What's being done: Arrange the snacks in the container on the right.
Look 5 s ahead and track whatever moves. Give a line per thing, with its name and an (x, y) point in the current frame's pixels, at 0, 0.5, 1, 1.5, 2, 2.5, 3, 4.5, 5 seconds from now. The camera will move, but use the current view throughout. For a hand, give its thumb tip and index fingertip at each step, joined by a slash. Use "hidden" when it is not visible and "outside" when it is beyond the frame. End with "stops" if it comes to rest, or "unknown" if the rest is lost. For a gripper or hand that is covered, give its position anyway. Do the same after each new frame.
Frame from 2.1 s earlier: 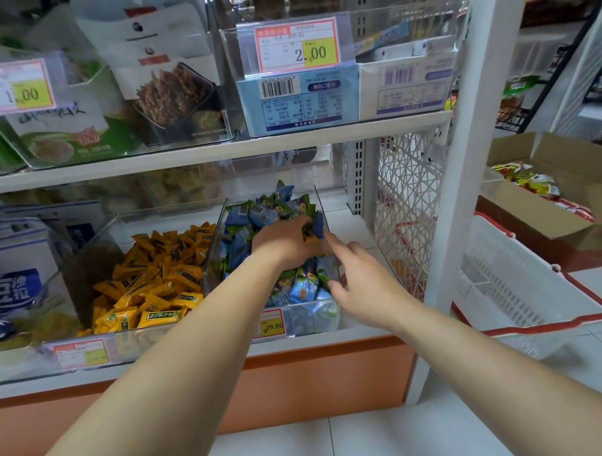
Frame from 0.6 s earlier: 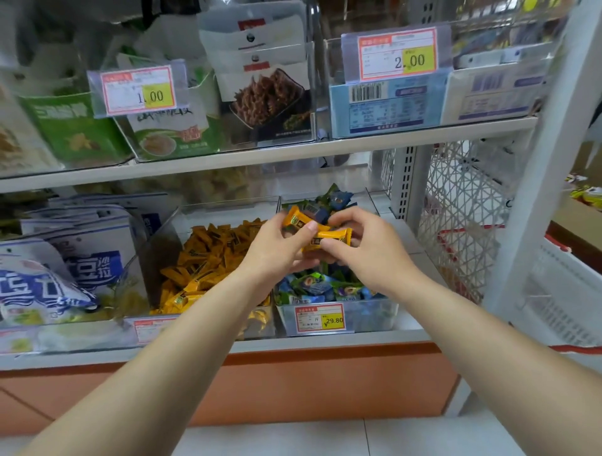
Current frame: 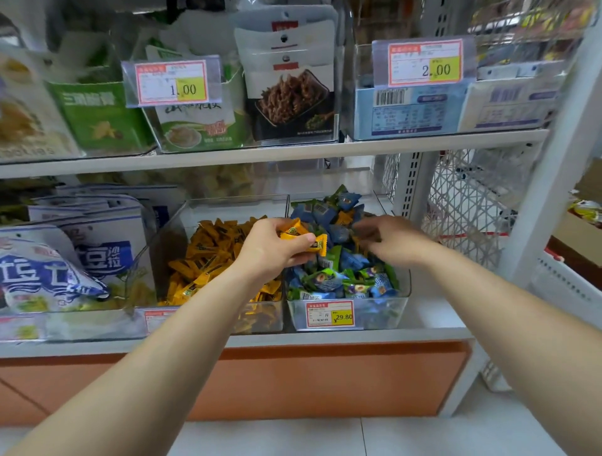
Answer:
yellow candy packet: (294, 230) (296, 226) (300, 219) (294, 216) (262, 217) (266, 237) (239, 236) hidden hidden
yellow candy packet: hidden (365, 227) (327, 229) (330, 231) (290, 244) (292, 268) (269, 260) hidden hidden
pair of yellow candy packets: (344, 218) (344, 218) (344, 218) (344, 218) (344, 218) (341, 218) (356, 207) hidden hidden
left hand: (314, 236)/(306, 231) (310, 227)/(299, 214) (302, 213)/(307, 215) (320, 204)/(309, 210) (288, 212)/(275, 216) (290, 236)/(279, 234) (261, 228)/(250, 229) (339, 279)/(335, 254) (335, 277)/(336, 257)
right hand: (359, 244)/(350, 227) (375, 216)/(376, 214) (329, 239)/(335, 227) (312, 240)/(323, 219) (352, 206)/(347, 199) (333, 234)/(343, 225) (349, 207)/(361, 196) (332, 265)/(326, 254) (327, 245)/(323, 229)

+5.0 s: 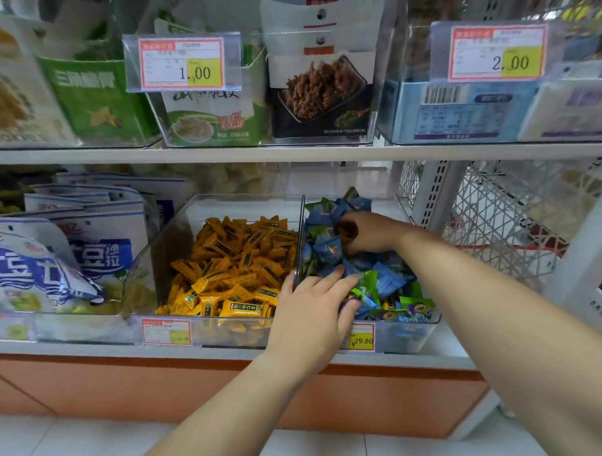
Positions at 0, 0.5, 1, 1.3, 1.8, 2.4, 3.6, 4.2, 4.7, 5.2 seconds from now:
pair of yellow candy packets: (346, 232) (355, 228) (376, 223) (367, 250) (306, 262) hidden hidden hidden hidden hidden
left hand: (354, 296)/(355, 272) (355, 295)/(357, 269) (354, 292)/(335, 256) (339, 277)/(334, 275) (327, 260)/(318, 231) (282, 241)/(260, 211) (343, 253)/(315, 207) (278, 224)/(255, 208) (389, 313)/(379, 308) (377, 300)/(364, 272)
right hand: (344, 255)/(339, 236) (345, 241)/(340, 229) (363, 214)/(366, 208) (352, 242)/(362, 228) (309, 239)/(304, 247) (353, 227)/(346, 227) (377, 205)/(377, 202) (437, 244)/(430, 239) (402, 308)/(393, 312) (388, 298)/(383, 296)

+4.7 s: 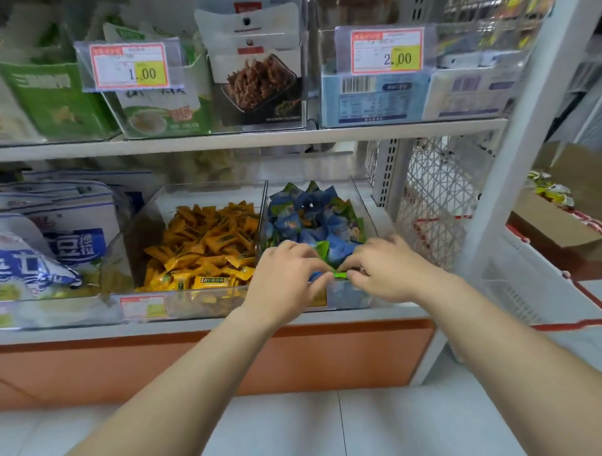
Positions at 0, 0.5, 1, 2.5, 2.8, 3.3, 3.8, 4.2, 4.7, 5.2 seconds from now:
yellow candy packet: hidden hidden hidden (317, 218) (289, 236) (291, 253) (294, 254) (294, 255) (294, 248) hidden
left hand: (335, 272)/(329, 270) (328, 264)/(316, 241) (320, 264)/(312, 249) (327, 225)/(323, 205) (300, 231)/(291, 228) (296, 249)/(289, 244) (298, 251)/(291, 243) (297, 253)/(295, 240) (293, 244)/(295, 234) (247, 225)/(233, 203)
right hand: (347, 268)/(342, 274) (337, 261)/(334, 261) (331, 185)/(333, 181) (325, 215)/(324, 214) (329, 255)/(321, 230) (345, 200)/(341, 187) (334, 254)/(325, 240) (330, 259)/(329, 245) (335, 250)/(334, 234) (328, 204)/(323, 195)

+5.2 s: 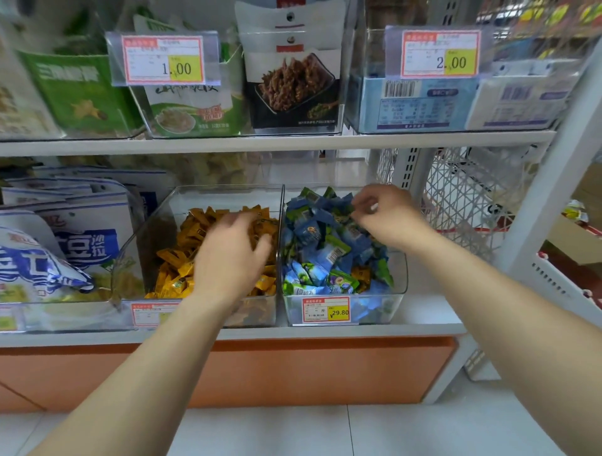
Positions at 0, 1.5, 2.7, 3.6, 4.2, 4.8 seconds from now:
yellow candy packet: (361, 276) (361, 256) (295, 271) (333, 249) hidden hidden
left hand: (268, 232)/(255, 208) (302, 258)/(286, 220) (303, 272)/(299, 260) (335, 235)/(329, 225) (359, 251)/(361, 237) (377, 286)/(371, 261)
right hand: (352, 213)/(348, 203) (370, 241)/(374, 242) (372, 272)/(367, 275) (375, 248)/(372, 240) (393, 267)/(392, 247) (393, 272)/(388, 248)

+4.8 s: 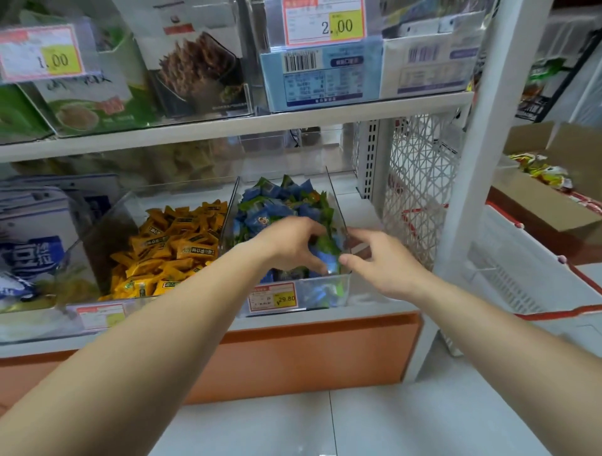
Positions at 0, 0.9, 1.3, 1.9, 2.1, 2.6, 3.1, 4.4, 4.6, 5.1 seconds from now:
yellow candy packet: hidden hidden hidden hidden hidden (327, 250) (311, 225) hidden hidden hidden
left hand: (327, 269)/(323, 245) (320, 249)/(331, 233) (325, 242)/(304, 266) (319, 267)/(328, 248) (324, 268)/(331, 247) (342, 271)/(342, 261) (324, 225)/(321, 219) (196, 208)/(175, 192) (210, 216)/(186, 198) (329, 245)/(330, 231)
right hand: (338, 253)/(334, 230) (338, 254)/(338, 224) (338, 257)/(336, 223) (339, 258)/(333, 223) (338, 259)/(331, 223) (340, 259)/(331, 228) (338, 242)/(347, 205) (295, 226)/(298, 210) (331, 229)/(344, 203) (334, 244)/(338, 204)

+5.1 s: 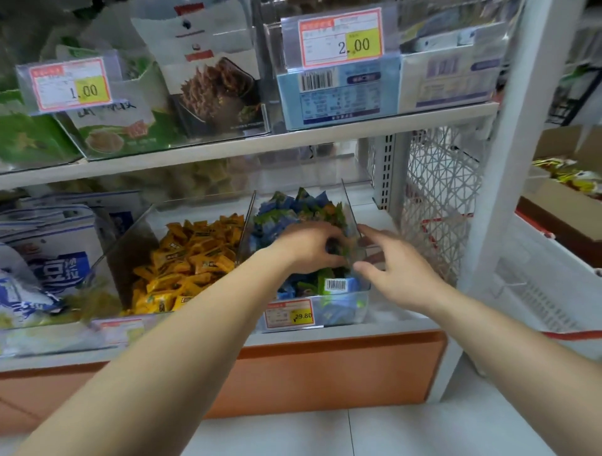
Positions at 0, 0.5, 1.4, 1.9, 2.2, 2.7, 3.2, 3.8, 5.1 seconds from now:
yellow candy packet: hidden hidden (346, 246) (316, 206) (293, 202) (290, 213) (285, 202) (288, 207) hidden
green and blue candy packet: hidden hidden hidden (335, 229) (312, 232) (297, 240) (289, 227) (290, 229) hidden
yellow candy packet: hidden hidden hidden hidden hidden (305, 233) (305, 233) (308, 219) hidden
left hand: (346, 260)/(347, 245) (333, 235)/(337, 238) (354, 268)/(357, 249) (334, 220)/(323, 204) (318, 209)/(304, 199) (302, 213)/(301, 209) (292, 199)/(290, 200) (287, 206)/(295, 207) (206, 239)/(197, 208)
right hand: (351, 259)/(355, 218) (352, 263)/(354, 218) (351, 265)/(355, 219) (352, 264)/(349, 225) (312, 241)/(325, 195) (300, 239)/(320, 212) (316, 221)/(316, 180) (292, 224)/(291, 199) (274, 279)/(273, 250)

